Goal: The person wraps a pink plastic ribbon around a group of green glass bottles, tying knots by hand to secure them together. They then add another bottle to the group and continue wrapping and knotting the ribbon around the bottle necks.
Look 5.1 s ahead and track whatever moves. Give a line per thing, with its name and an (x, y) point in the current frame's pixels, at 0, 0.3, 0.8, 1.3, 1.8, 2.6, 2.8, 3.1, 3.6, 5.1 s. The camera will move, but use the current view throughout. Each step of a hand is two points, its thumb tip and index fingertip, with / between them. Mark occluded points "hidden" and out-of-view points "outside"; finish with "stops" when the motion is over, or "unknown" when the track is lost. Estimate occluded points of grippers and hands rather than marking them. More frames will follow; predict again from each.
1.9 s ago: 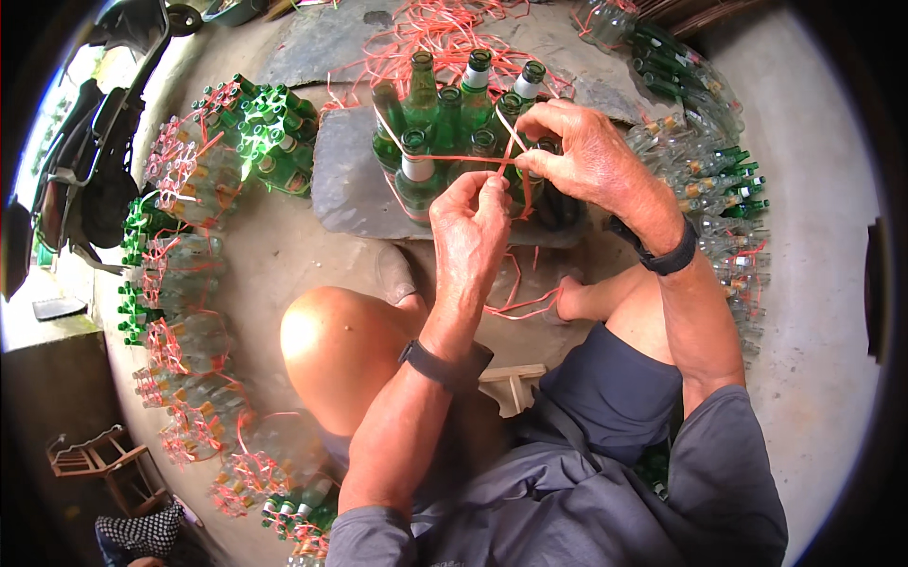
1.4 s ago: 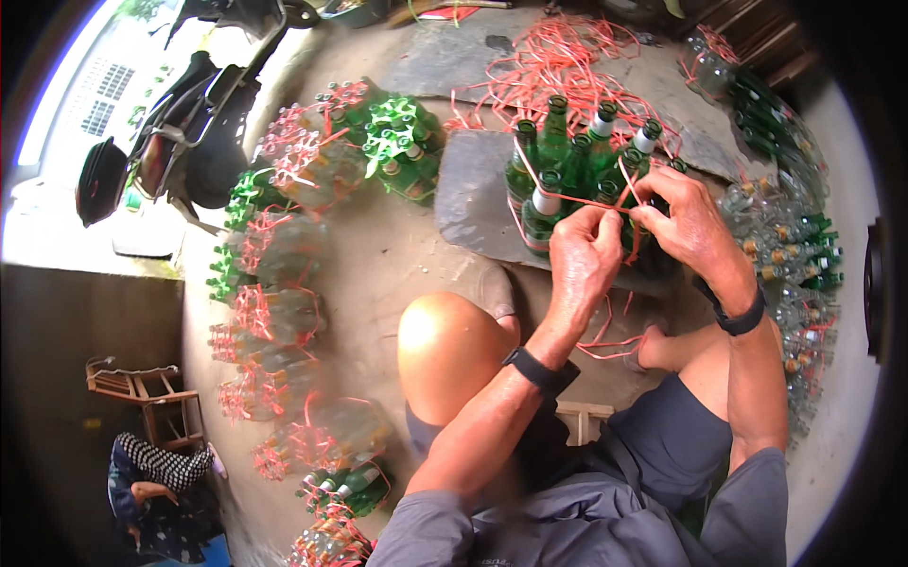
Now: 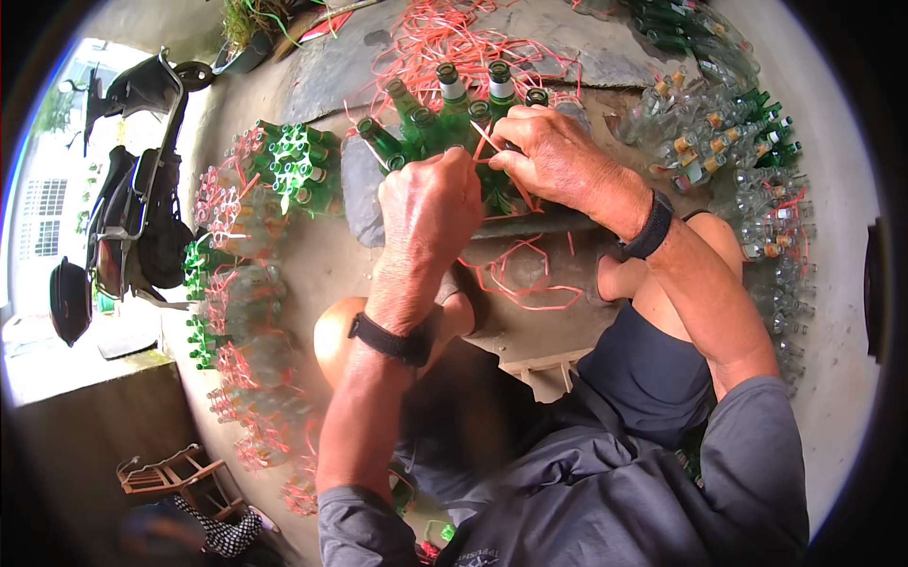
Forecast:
pink plastic ribbon: (480, 157) (481, 147) (474, 153) (468, 160) (463, 161) (467, 160) (469, 159) (470, 160) (470, 160) (446, 168)
left hand: (469, 166)/(460, 176) (465, 144)/(455, 152) (450, 133)/(446, 135) (439, 134)/(434, 132) (421, 143)/(418, 150) (430, 160)/(430, 151) (429, 164)/(428, 153) (429, 161)/(431, 151) (433, 167)/(436, 160) (444, 174)/(455, 177)
right hand: (501, 159)/(509, 146) (498, 167)/(502, 150) (498, 171)/(501, 156) (500, 169)/(501, 155) (497, 169)/(491, 149) (500, 163)/(497, 150) (501, 161)/(498, 149) (499, 166)/(501, 149) (504, 165)/(507, 149) (454, 140)/(449, 135)

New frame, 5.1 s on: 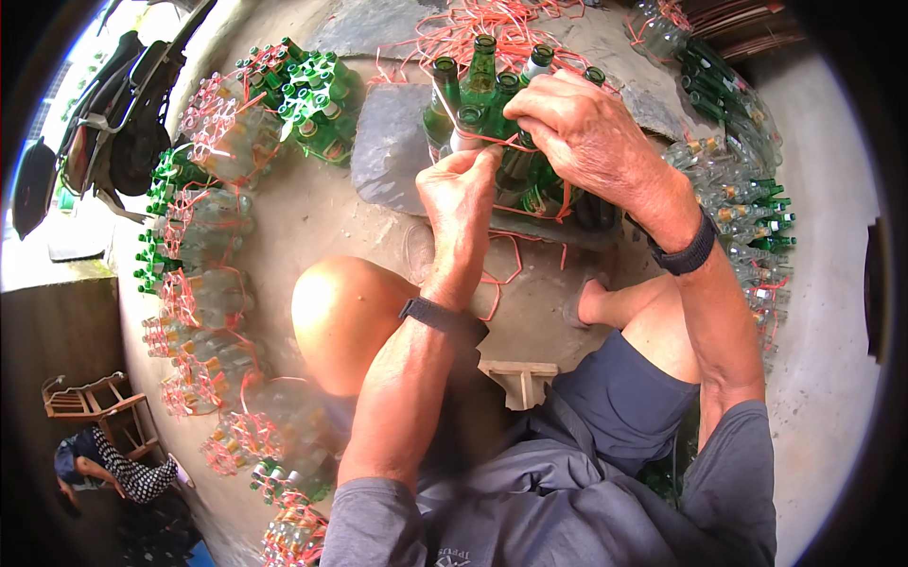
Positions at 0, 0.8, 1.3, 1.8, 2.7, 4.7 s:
left hand: (494, 150)/(500, 157) (493, 134)/(499, 174) (502, 141)/(508, 171) (501, 136)/(509, 174) (501, 136)/(517, 160) (484, 161)/(501, 176)
right hand: (531, 120)/(527, 114) (522, 133)/(513, 140) (539, 130)/(536, 126) (547, 97)/(552, 90) (527, 65)/(527, 52) (532, 142)/(534, 138)

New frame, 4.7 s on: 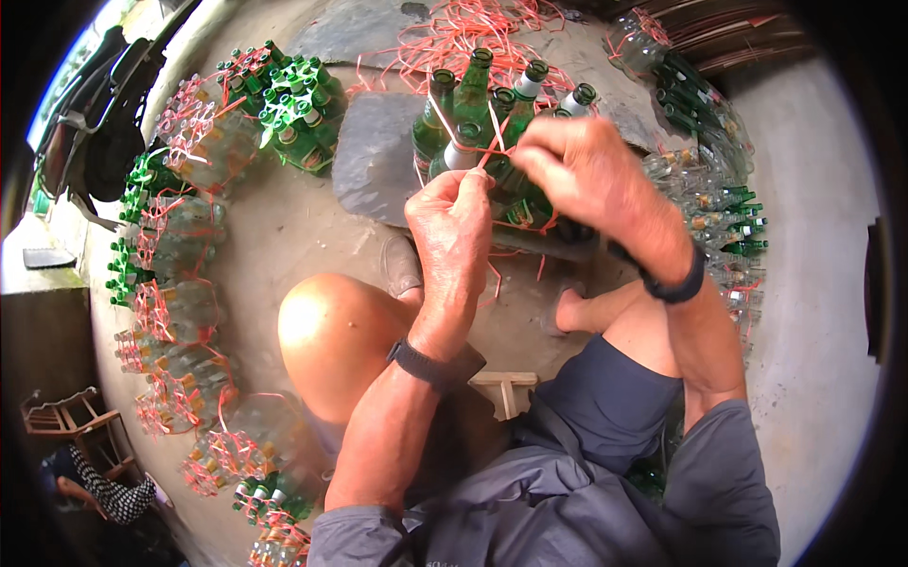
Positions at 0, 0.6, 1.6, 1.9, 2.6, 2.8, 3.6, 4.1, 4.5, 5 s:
bundle of green glass bottles: (497, 142) (497, 142) (497, 142) (497, 142) (497, 142) (497, 142) (496, 139) (496, 140) (501, 138) (515, 143)
pink plastic ribbon: (488, 156) (477, 191) (493, 153) (493, 146) (491, 136) (489, 136) (478, 143) (480, 144) (495, 146) (523, 154)
left hand: (483, 173)/(498, 188) (466, 209)/(470, 214) (476, 156)/(474, 161) (480, 144)/(468, 154) (474, 109)/(466, 108) (475, 110)/(468, 110) (443, 114)/(440, 117) (441, 117)/(437, 119) (463, 134)/(447, 136) (500, 157)/(485, 161)
right hand: (531, 155)/(532, 151) (473, 179)/(477, 201) (521, 168)/(531, 135) (519, 163)/(529, 143) (534, 157)/(533, 147) (537, 162)/(535, 145) (540, 166)/(534, 144) (569, 178)/(574, 160) (582, 154)/(581, 140) (590, 132)/(590, 121)

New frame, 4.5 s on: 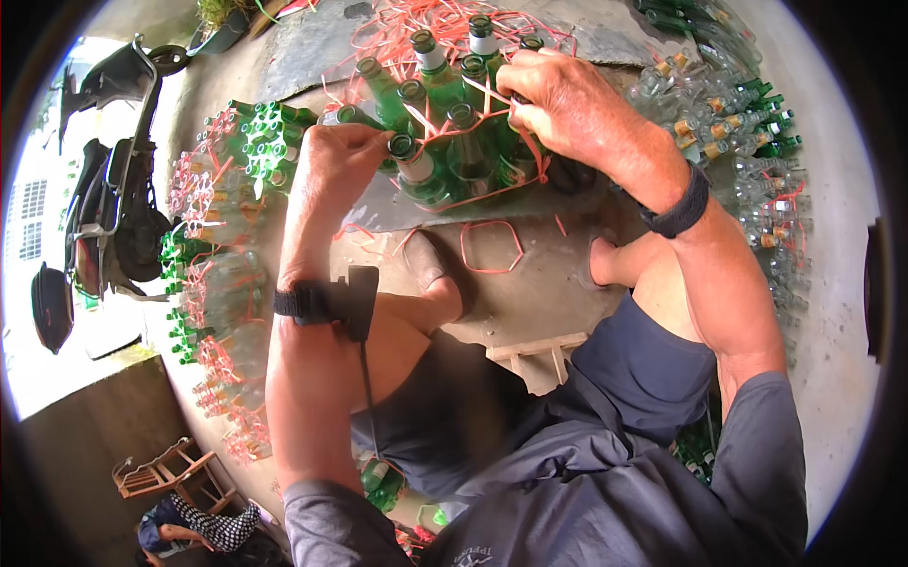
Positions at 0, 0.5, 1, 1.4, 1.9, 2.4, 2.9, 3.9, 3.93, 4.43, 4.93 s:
bundle of green glass bottles: (447, 119) (464, 117) stops
pink plastic ribbon: (430, 136) (461, 132) (462, 127) (461, 129) (458, 130) (464, 128) (450, 138) (439, 153) (440, 152) (436, 149) (434, 145)
blue-handled scissors: (567, 172) (567, 172) (567, 172) (570, 159) (582, 151) (592, 130) (590, 129) stops
left hand: (395, 137)/(387, 143) (432, 148)/(426, 155) (430, 147)/(424, 155) (430, 150)/(426, 157) (427, 152)/(420, 157) (430, 152)/(428, 159) (426, 155)/(425, 151) (430, 160)/(435, 161) (432, 157)/(437, 160) (434, 150)/(444, 167) (436, 147)/(452, 168)
right hand: (525, 106)/(516, 92) (530, 77)/(523, 66) (574, 80)/(567, 68) (569, 168)/(576, 149) (587, 146)/(590, 139) (588, 95)/(593, 92) (471, 83)/(463, 75) (450, 121)/(444, 128) (452, 124)/(445, 133) (461, 124)/(449, 152) (458, 127)/(448, 127)

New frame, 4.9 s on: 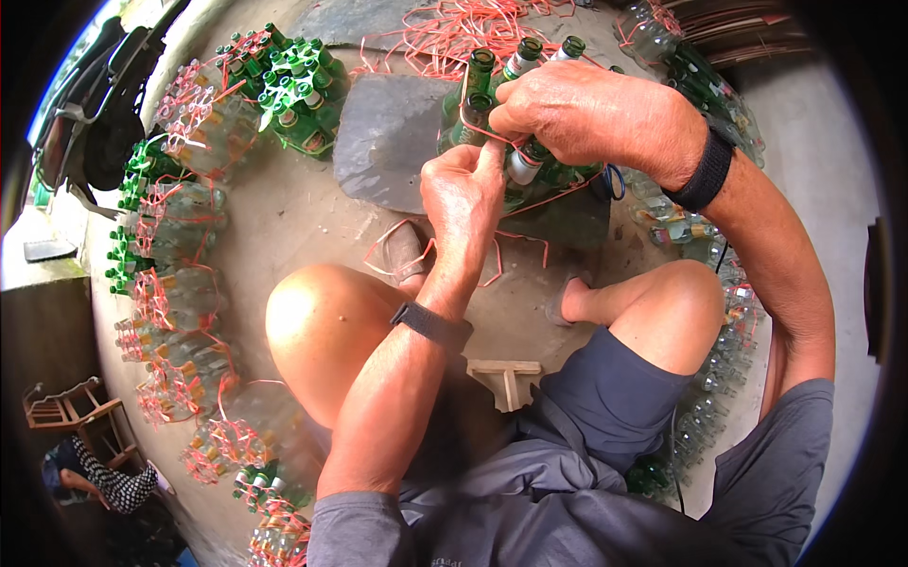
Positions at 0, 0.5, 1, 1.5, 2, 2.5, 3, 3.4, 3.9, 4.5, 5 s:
pink plastic ribbon: (501, 140) (510, 134) (516, 130) (516, 131) (518, 130) (515, 136) (498, 141) (492, 142) (477, 143) (456, 131) (483, 129)
left hand: (497, 143)/(497, 170) (498, 136)/(501, 161) (506, 135)/(514, 147) (505, 141)/(516, 147) (505, 142)/(516, 143) (499, 150)/(513, 158) (478, 154)/(489, 167) (479, 147)/(481, 156) (461, 146)/(462, 149) (434, 127)/(433, 129) (479, 102)/(468, 108)
right hand: (540, 134)/(532, 130) (554, 106)/(560, 96) (553, 115)/(579, 97) (548, 90)/(562, 77) (540, 79)/(536, 72) (546, 82)/(522, 83) (550, 94)/(540, 86) (511, 159)/(519, 146) (504, 160)/(513, 143) (490, 159)/(492, 144) (512, 162)/(508, 147)

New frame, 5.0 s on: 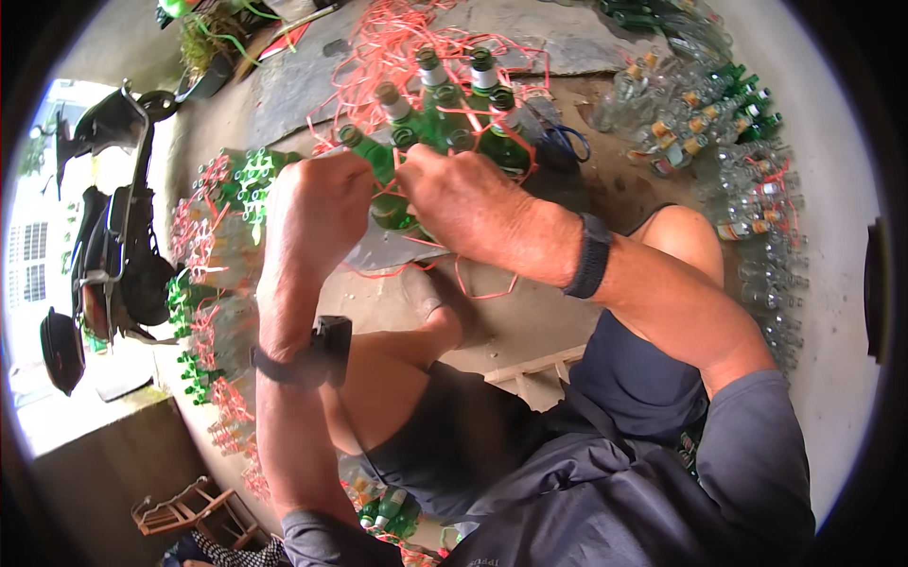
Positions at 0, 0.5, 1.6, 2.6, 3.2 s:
bundle of green glass bottles: (437, 146) (437, 146) (434, 148) (418, 152) (414, 157)
pink plastic ribbon: (386, 189) (385, 185) (372, 192) (417, 193) (436, 179)
left hand: (364, 174)/(363, 180) (368, 151)/(367, 149) (349, 165)/(356, 174) (384, 195)/(388, 199) (423, 203)/(426, 196)
right hand: (429, 199)/(420, 188) (427, 202)/(415, 187) (425, 202)/(409, 181) (463, 173)/(444, 168) (475, 146)/(454, 152)

